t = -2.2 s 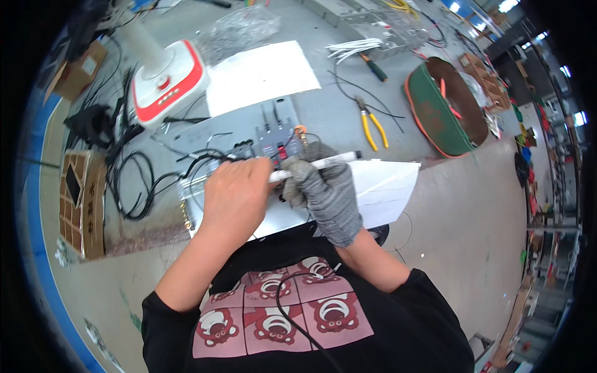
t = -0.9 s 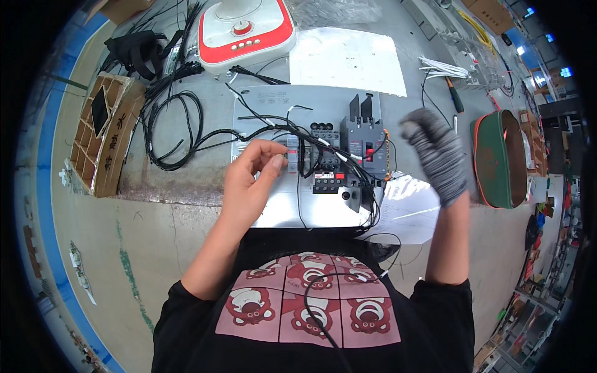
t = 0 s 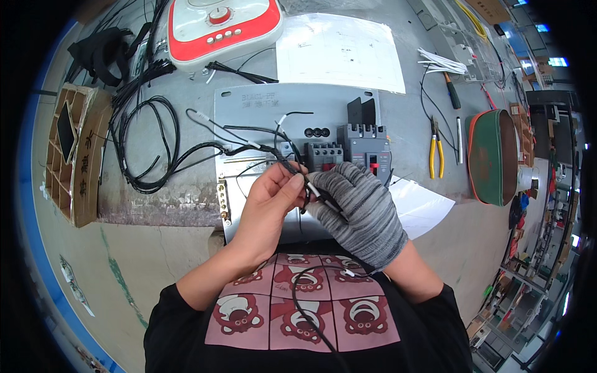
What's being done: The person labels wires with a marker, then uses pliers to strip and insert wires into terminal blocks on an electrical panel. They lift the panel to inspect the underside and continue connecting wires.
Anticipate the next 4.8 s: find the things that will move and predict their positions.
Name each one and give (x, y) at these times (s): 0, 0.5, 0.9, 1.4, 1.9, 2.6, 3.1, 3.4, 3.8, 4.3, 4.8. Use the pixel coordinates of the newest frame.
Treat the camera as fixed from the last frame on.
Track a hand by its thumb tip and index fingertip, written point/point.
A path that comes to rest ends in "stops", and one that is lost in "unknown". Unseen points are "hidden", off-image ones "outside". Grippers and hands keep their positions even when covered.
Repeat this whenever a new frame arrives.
black wire harness with white labels: (295, 172) (304, 152) (295, 149) (307, 154) (298, 173) (293, 176) (281, 173) (286, 171) (291, 176) (304, 180) (296, 190)
left hand: (299, 176)/(306, 174) (295, 174)/(303, 169) (295, 172)/(301, 172) (301, 164)/(307, 154) (305, 154)/(305, 154) (306, 159)/(308, 153) (304, 155)/(310, 154) (304, 158)/(308, 160) (305, 160)/(304, 167) (304, 152)/(304, 166) (306, 156)/(306, 168)
right hand: (321, 204)/(321, 178) (363, 197)/(357, 175) (353, 218)/(342, 193) (364, 190)/(356, 172) (326, 152)/(329, 138) (330, 146)/(329, 141) (315, 130)/(325, 112) (317, 147)/(318, 134) (327, 154)/(328, 144) outside (344, 128)/(343, 127)

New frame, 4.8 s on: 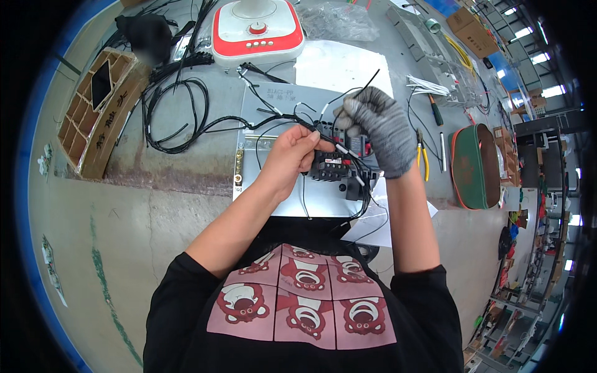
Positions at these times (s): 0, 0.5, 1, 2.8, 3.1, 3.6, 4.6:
right hand: (347, 105)/(346, 106) (336, 106)/(337, 108) (355, 102)/(351, 101) (366, 98)/(360, 91) (367, 95)/(360, 88) (369, 95)/(362, 89) (375, 100)/(370, 90)

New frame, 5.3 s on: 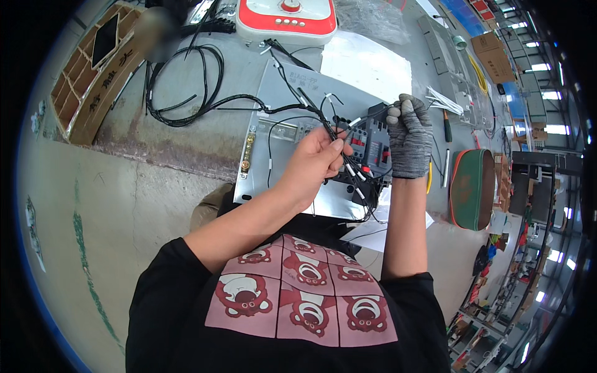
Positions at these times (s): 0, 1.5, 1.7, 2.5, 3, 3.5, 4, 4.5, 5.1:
black wire harness with white labels: (333, 135) (337, 136) (335, 131) (336, 128) (342, 130) (338, 124) (342, 126) (351, 134) (350, 138)
left hand: (342, 140)/(344, 137) (341, 142)/(343, 143) (339, 138)/(337, 144) (338, 136)/(333, 138) (338, 136)/(334, 140) (322, 123)/(320, 124) (352, 151)/(349, 144) (361, 152)/(355, 139) (369, 137)/(369, 123)
right hand: (406, 102)/(403, 97) (349, 156)/(351, 145) (344, 147)/(346, 138) (359, 142)/(354, 137) (361, 180)/(375, 165) (373, 182)/(371, 181) (370, 183)/(369, 180) (364, 183)/(368, 170) (374, 183)/(376, 175)

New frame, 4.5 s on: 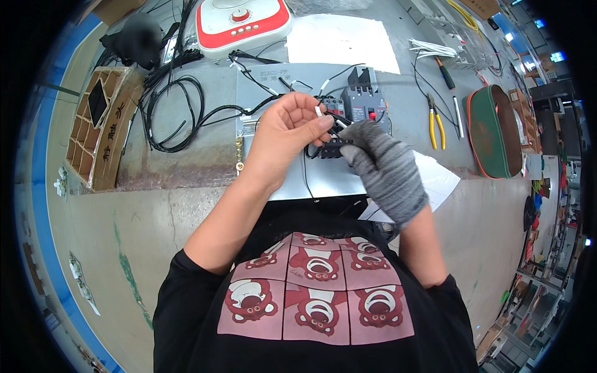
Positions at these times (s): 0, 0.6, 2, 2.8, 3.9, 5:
black wire harness with white labels: (315, 106) (319, 111) (317, 109) (306, 109) (309, 107) (299, 92)
left hand: (329, 120)/(322, 110) (333, 103)/(333, 91) (318, 121)/(320, 119) (303, 127)/(316, 122) (311, 113)/(320, 104) (289, 92)/(298, 89)
right hand: (347, 151)/(349, 137) (361, 148)/(363, 140) (346, 109)/(350, 103) (328, 130)/(322, 115) (329, 110)/(334, 106) (362, 109)/(351, 98)

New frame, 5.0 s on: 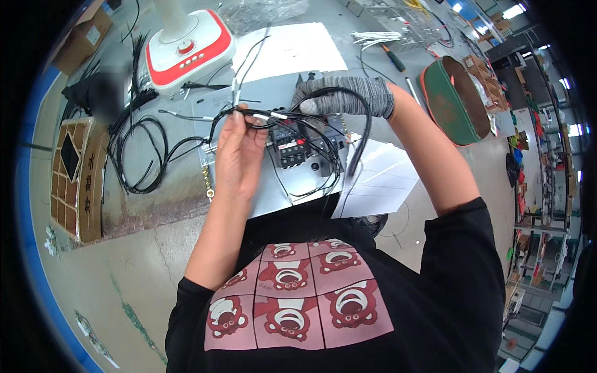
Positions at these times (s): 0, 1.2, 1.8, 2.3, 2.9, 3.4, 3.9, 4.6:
black wire harness with white labels: (244, 112) (253, 113) (255, 127) (227, 139) (248, 142) (256, 139) stops
left hand: (236, 114)/(244, 109) (247, 113)/(255, 108) (225, 128)/(240, 120) (213, 134)/(229, 127) (249, 146)/(261, 142) (256, 143)/(265, 143) (251, 141)/(262, 140) (259, 140)/(268, 139)
right hand: (305, 113)/(295, 105) (336, 87)/(333, 84) (386, 181)/(385, 182) (377, 165)/(378, 146) (275, 149)/(282, 150) (272, 157)/(286, 152) (276, 153)/(286, 152) (306, 157)/(311, 146)

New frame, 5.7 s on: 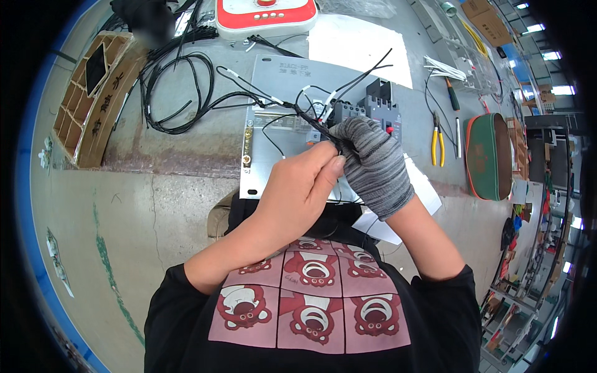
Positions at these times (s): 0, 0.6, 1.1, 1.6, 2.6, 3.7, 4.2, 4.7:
black wire harness with white labels: (324, 131) (320, 134) (319, 124) (325, 126) (342, 108) (344, 106) (341, 101) (339, 97)
left hand: (338, 160)/(331, 174) (324, 143)/(330, 132) (322, 130)/(328, 123) (330, 130)/(336, 133) (350, 124)/(349, 133) (327, 104)/(335, 95) (323, 99)/(336, 87) (322, 86)/(331, 75)
right hand: (340, 150)/(336, 135) (336, 136)/(338, 136) (373, 129)/(364, 141) (363, 159)/(366, 138) (362, 120)/(356, 111) (365, 113)/(365, 106) (366, 109)/(361, 100) (366, 111)/(360, 101)

